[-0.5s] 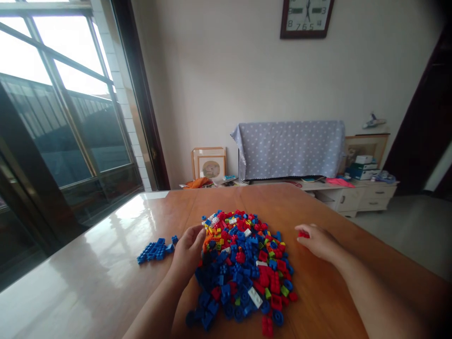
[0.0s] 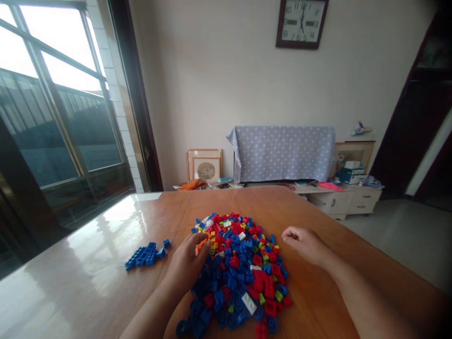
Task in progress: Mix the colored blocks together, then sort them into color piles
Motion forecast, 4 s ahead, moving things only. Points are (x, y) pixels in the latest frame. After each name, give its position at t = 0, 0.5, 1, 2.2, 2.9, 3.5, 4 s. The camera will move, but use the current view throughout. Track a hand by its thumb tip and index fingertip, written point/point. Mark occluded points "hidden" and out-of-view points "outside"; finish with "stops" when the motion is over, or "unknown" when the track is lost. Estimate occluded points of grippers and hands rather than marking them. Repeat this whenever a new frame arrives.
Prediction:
small red block: hidden (274, 247) (304, 240) (304, 232) (301, 228) stops
left hand: (209, 243)/(209, 238) (213, 245)/(214, 243) (212, 245)/(213, 244) (214, 246)/(213, 246) (214, 246)/(214, 246) (216, 248)/(216, 248) (217, 248)/(217, 250)
right hand: (285, 238)/(284, 239) (277, 253)/(273, 250) (303, 242)/(300, 237) (296, 239)/(302, 227) (285, 238)/(281, 239) (276, 276)/(272, 265) (272, 271)/(263, 261)

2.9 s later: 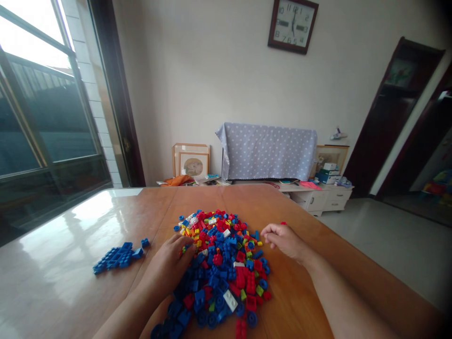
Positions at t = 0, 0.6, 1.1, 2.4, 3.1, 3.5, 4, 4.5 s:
red building block: hidden (240, 274) (243, 266) (281, 234) stops
red building block: hidden hidden hidden (243, 274) (240, 268) (248, 265) (285, 243) (282, 231)
left hand: (196, 245)/(196, 246) (198, 248)/(199, 247) (199, 247)/(199, 249) (199, 247)/(199, 247) (199, 248)/(200, 249) (201, 247)/(202, 246) (214, 271)/(215, 246) (210, 277)/(219, 267)
right hand: (268, 236)/(264, 236) (258, 273)/(254, 262) (254, 269)/(246, 259) (283, 237)/(282, 237) (241, 281)/(247, 270) (252, 268)/(247, 263) (282, 239)/(284, 244) (276, 233)/(280, 223)

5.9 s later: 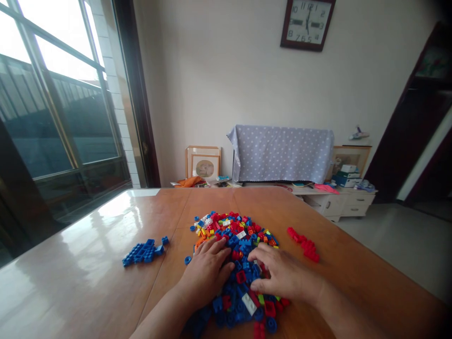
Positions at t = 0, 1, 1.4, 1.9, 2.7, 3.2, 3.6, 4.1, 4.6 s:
small blue block: hidden hidden (256, 272) (240, 276) (160, 249) (156, 251) (153, 252) (153, 252) hidden
small blue block: hidden hidden hidden hidden hidden hidden (242, 272) (205, 247) (155, 242)
left hand: (233, 266)/(235, 252) (232, 265)/(237, 255) (234, 267)/(243, 261) (246, 275)/(252, 269) (172, 244)/(177, 239) (185, 246)/(187, 241) (245, 284)/(250, 265) (208, 252)/(212, 243) (159, 242)/(157, 241)
right hand: (257, 289)/(251, 264) (264, 269)/(260, 267) (263, 277)/(258, 271) (248, 276)/(249, 277) (253, 258)/(249, 251) (254, 254)/(251, 252) (250, 265)/(244, 244) (252, 256)/(246, 250) (255, 253)/(250, 251)

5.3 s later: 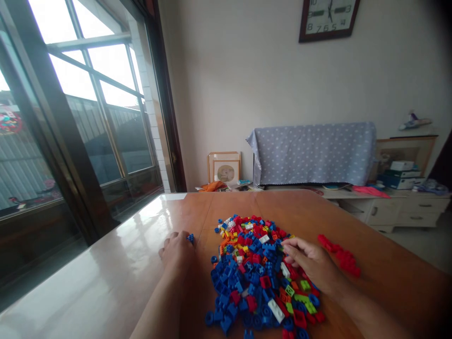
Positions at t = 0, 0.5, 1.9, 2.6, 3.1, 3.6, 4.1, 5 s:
blue building block: hidden hidden (270, 265) (193, 233) (186, 240) stops
left hand: (189, 239)/(189, 236) (213, 235)/(213, 234) (266, 279)/(267, 255) (197, 236)/(194, 232) (181, 241)/(181, 235) (198, 236)/(198, 233) (243, 254)/(248, 255) (265, 273)/(264, 261)
right hand: (287, 247)/(281, 247) (280, 264)/(271, 246) (275, 260)/(273, 260) (280, 257)/(278, 260) (284, 253)/(281, 258) (284, 254)/(280, 254) (282, 273)/(268, 259) (275, 268)/(264, 256)

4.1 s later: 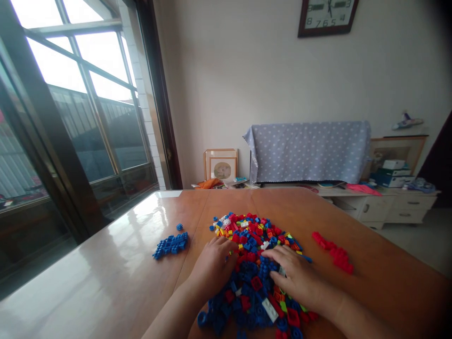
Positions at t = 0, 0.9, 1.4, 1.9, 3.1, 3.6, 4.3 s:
blue building block: (266, 266) (263, 261) (216, 242) (191, 246) (183, 246) (183, 246) hidden
left hand: (237, 253)/(243, 253) (259, 273)/(258, 260) (219, 247)/(219, 243) (188, 243)/(192, 241) (254, 268)/(253, 262) (247, 262)/(251, 257) (203, 242)/(204, 239)
right hand: (276, 272)/(262, 258) (269, 267)/(258, 255) (268, 264)/(262, 252) (271, 259)/(265, 250) (269, 272)/(258, 251) (269, 267)/(262, 243) (271, 264)/(263, 249)

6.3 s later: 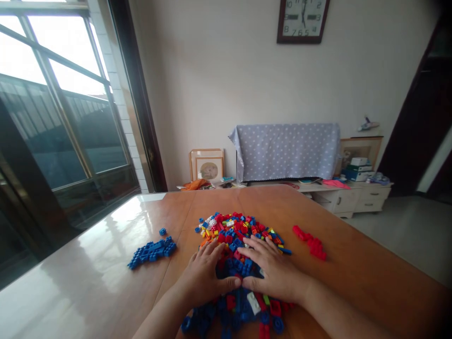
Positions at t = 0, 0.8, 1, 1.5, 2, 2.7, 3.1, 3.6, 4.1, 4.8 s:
pile of mixed colored blocks: (239, 266) (242, 265) (243, 265) (239, 272) (230, 272) (238, 273) (239, 264) (228, 258) (241, 265) (241, 272)
white building block: hidden hidden hidden hidden hidden (197, 224) (197, 224) (193, 225) (195, 234) (213, 257)
left hand: (238, 281)/(227, 246) (223, 260)/(234, 249) (225, 259)/(234, 248) (201, 239)/(204, 233) (191, 238)/(193, 233) (193, 238)/(196, 236) (220, 261)/(211, 240) (234, 287)/(213, 241) (233, 286)/(205, 240) (229, 272)/(211, 244)
right hand: (245, 287)/(238, 252) (266, 243)/(258, 235) (273, 233)/(268, 228) (283, 228)/(279, 224) (220, 283)/(213, 261) (241, 242)/(237, 238) (225, 219)/(224, 216) (193, 229)/(197, 221) (209, 233)/(212, 234) (241, 252)/(239, 254)

